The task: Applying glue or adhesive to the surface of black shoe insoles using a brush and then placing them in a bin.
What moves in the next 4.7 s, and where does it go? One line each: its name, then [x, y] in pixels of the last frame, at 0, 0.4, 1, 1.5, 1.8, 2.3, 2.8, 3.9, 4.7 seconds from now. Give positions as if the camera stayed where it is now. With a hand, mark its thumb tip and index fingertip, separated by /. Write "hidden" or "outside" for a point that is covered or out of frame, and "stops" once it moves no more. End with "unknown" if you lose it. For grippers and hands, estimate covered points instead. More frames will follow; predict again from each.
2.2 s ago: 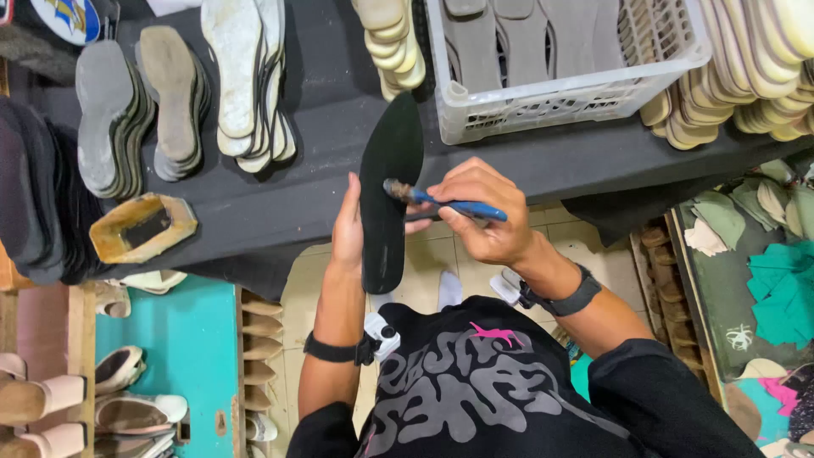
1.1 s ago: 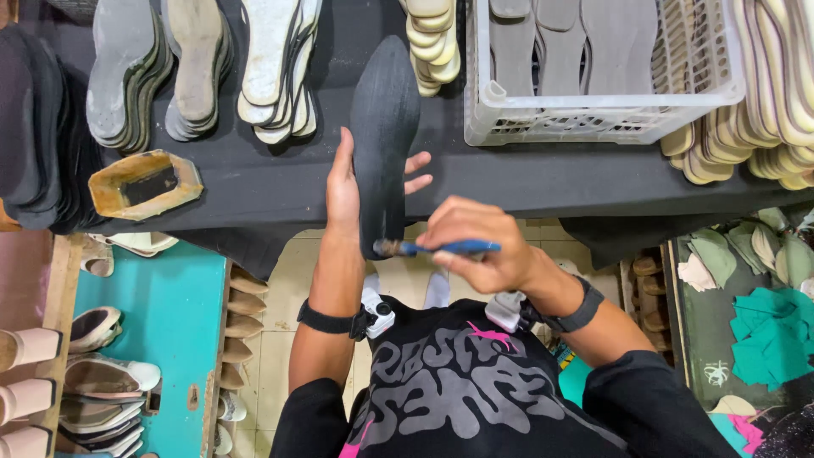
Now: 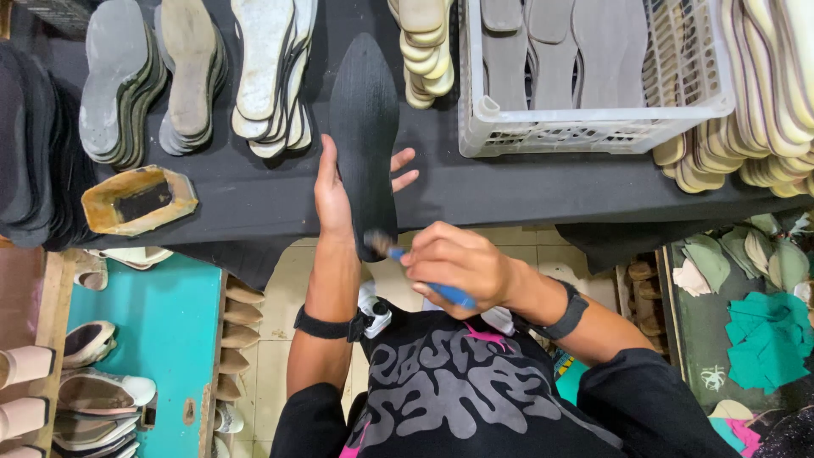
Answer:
black insole: [365, 144] [380, 167] [329, 185] [221, 173] [118, 187] [78, 210] [101, 194] [298, 125] [579, 51]
blue-handled glue brush: [421, 271] [430, 216] [338, 227] [292, 218] [236, 157] [169, 176] [170, 189] stops
left hand: [321, 139]/[379, 123] [337, 163]/[399, 154] [284, 179]/[346, 175] [158, 168]/[222, 147] [46, 193]/[106, 163] [7, 221]/[58, 188] [34, 201]/[88, 172] [244, 108]/[301, 96] outside/[601, 7]
right hand: [411, 280]/[413, 273] [423, 226]/[423, 210] [331, 247]/[320, 236] [270, 218]/[260, 211] [208, 159]/[205, 150] [162, 200]/[130, 192] [169, 246]/[138, 212] [339, 182]/[333, 159] [632, 41]/outside

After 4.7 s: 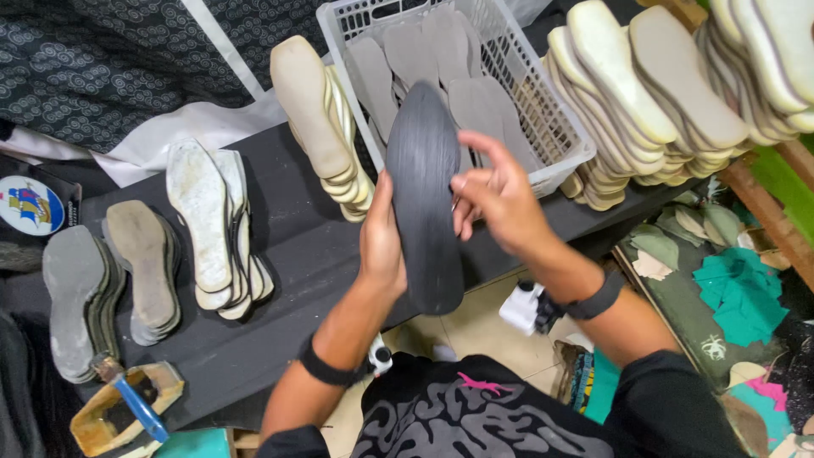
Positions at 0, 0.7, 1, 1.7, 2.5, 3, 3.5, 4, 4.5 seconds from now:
black insole: [425, 195] [377, 27] [371, 60] [377, 97] [361, 102] [361, 102] hidden hidden hidden
left hand: [382, 173]/[424, 165] outside [335, 9]/[355, 35] [355, 24]/[361, 45] [234, 115]/[253, 103] [61, 346]/[92, 312] outside outside outside
right hand: [456, 182]/[457, 140] [393, 2]/outside [385, 43]/[383, 27] [385, 91]/[386, 77] [357, 42]/[352, 35] [279, 178]/[262, 159] [212, 365]/[216, 350] [181, 399]/[179, 387] [172, 421]/[120, 433]

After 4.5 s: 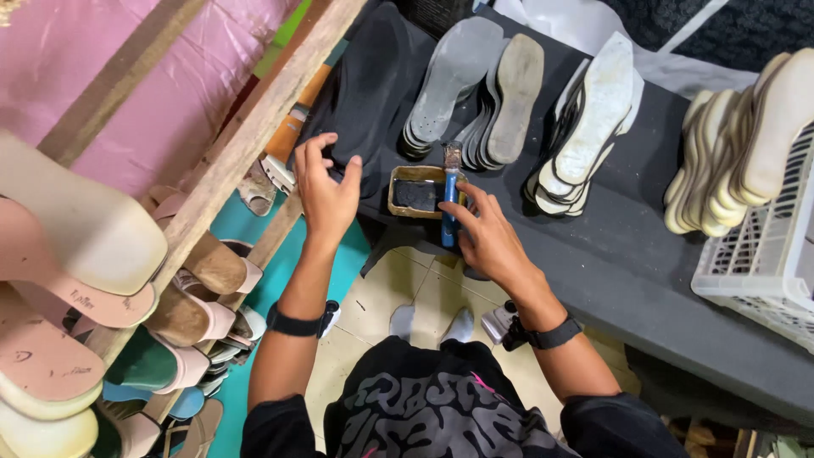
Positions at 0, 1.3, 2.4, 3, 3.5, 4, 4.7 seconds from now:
blue-handled glue brush: [450, 195] [467, 201] [482, 210] [541, 225] [478, 196] [471, 208] [500, 212]
black insole: [362, 89] [362, 89] [370, 89] [419, 150] [406, 165] [369, 208] [391, 221]
left hand: [356, 161]/[335, 136] [369, 147]/[329, 130] [364, 149]/[326, 123] [396, 188]/[387, 175] [400, 248]/[400, 162] [370, 219]/[394, 191] [343, 188]/[416, 187]
right hand: [468, 237]/[442, 206] [459, 226]/[457, 212] [472, 227]/[472, 221] [576, 243]/[559, 216] [497, 192]/[487, 187] [467, 208]/[474, 201] [518, 213]/[517, 209]

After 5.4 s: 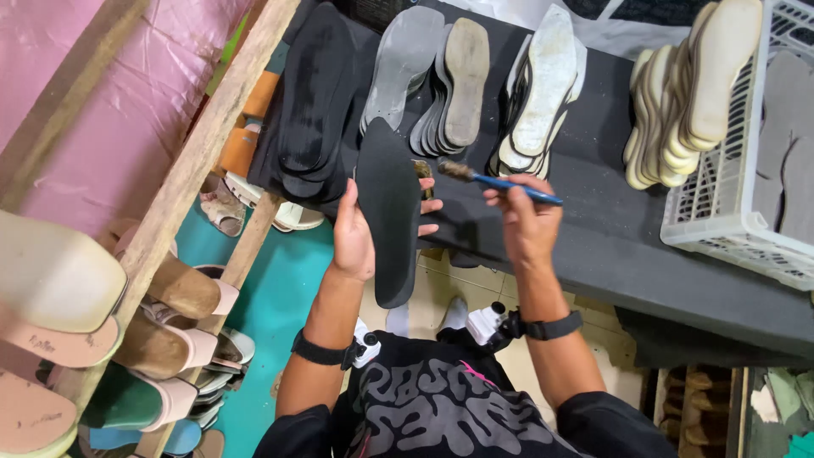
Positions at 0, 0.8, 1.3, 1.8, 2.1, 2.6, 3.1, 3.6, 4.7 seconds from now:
blue-handled glue brush: [501, 184] [537, 194] [522, 233] [503, 252] [546, 206] [522, 247] [542, 298] [529, 327] [642, 308]
black insole: [389, 210] [461, 208] [459, 201] [446, 193] [457, 201] [461, 204] [475, 210] [489, 191] [556, 151]
left hand: [345, 179]/[411, 168] [432, 164]/[497, 177] [432, 151]/[486, 149] [419, 146]/[468, 151] [430, 154]/[478, 163] [431, 152]/[486, 153] [447, 152]/[506, 156] [460, 135]/[525, 142] [533, 84]/[600, 90]
right hand: [515, 189]/[515, 179] [519, 214]/[541, 198] [511, 253]/[523, 235] [496, 269]/[506, 250] [536, 221]/[553, 203] [510, 259]/[526, 246] [534, 307]/[549, 297] [517, 338]/[530, 329] [626, 315]/[650, 308]

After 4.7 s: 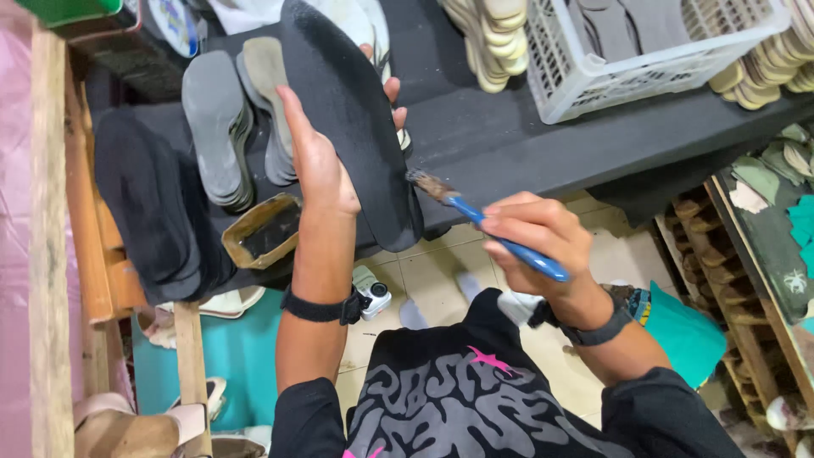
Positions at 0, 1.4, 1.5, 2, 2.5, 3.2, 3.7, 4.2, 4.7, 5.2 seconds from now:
blue-handled glue brush: [487, 224] [622, 120] [620, 132] [671, 103] [638, 120] [641, 118] [647, 139] [667, 116] [676, 156] [653, 147]
black insole: [352, 125] [469, 41] [459, 44] [466, 53] [462, 50] [461, 47] [460, 56] [472, 65] [477, 74] [465, 85]
left hand: [277, 87]/[347, 47] [410, 22]/outside [400, 27]/outside [409, 39]/outside [409, 44]/outside [415, 53]/outside [412, 60]/[426, 0] [425, 68]/[437, 9] [428, 80]/[437, 15] [417, 94]/[422, 30]
right hand: [481, 238]/[490, 221] [614, 140]/[628, 122] [611, 148]/[625, 130] [685, 100]/[669, 97] [631, 131]/[641, 118] [630, 129]/[645, 112] [638, 148]/[650, 135] [656, 126]/[671, 111] [669, 160]/[676, 149] [644, 154]/[657, 145]

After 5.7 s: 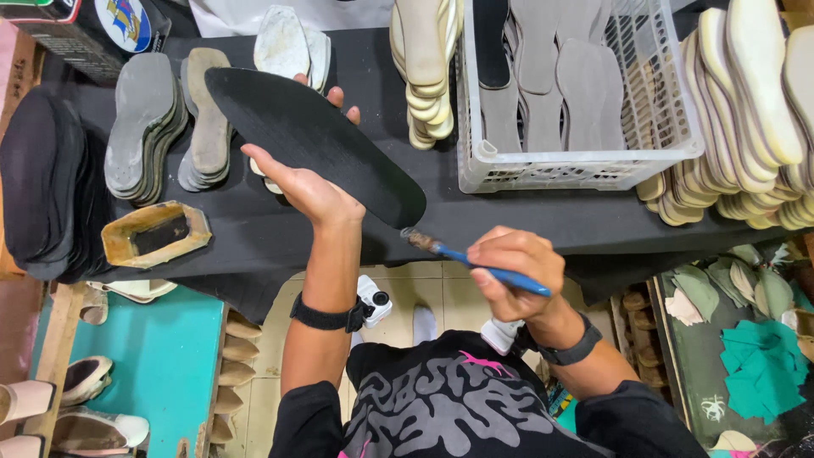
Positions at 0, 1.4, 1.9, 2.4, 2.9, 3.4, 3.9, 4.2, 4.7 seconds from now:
blue-handled glue brush: [476, 262] [423, 209] [410, 200] [439, 198] [413, 248] [425, 220] [426, 252] [370, 257] [308, 231]
black insole: [317, 142] [380, 181] [383, 200] [382, 203] [375, 191] [393, 198] [357, 181] [338, 172] [275, 167]
left hand: [244, 146]/[273, 86] [297, 174]/[400, 136] [303, 175]/[400, 144] [297, 169]/[407, 146] [293, 151]/[392, 132] [338, 136]/[411, 135] [300, 132]/[366, 121] [278, 127]/[345, 114] [213, 125]/[281, 113]
right hand: [473, 266]/[477, 255] [417, 224]/[419, 210] [406, 217]/[407, 206] [437, 211]/[440, 199] [413, 271]/[413, 256] [422, 240]/[422, 226] [423, 267]/[426, 255] [369, 282]/[365, 265] [309, 249]/[302, 229]

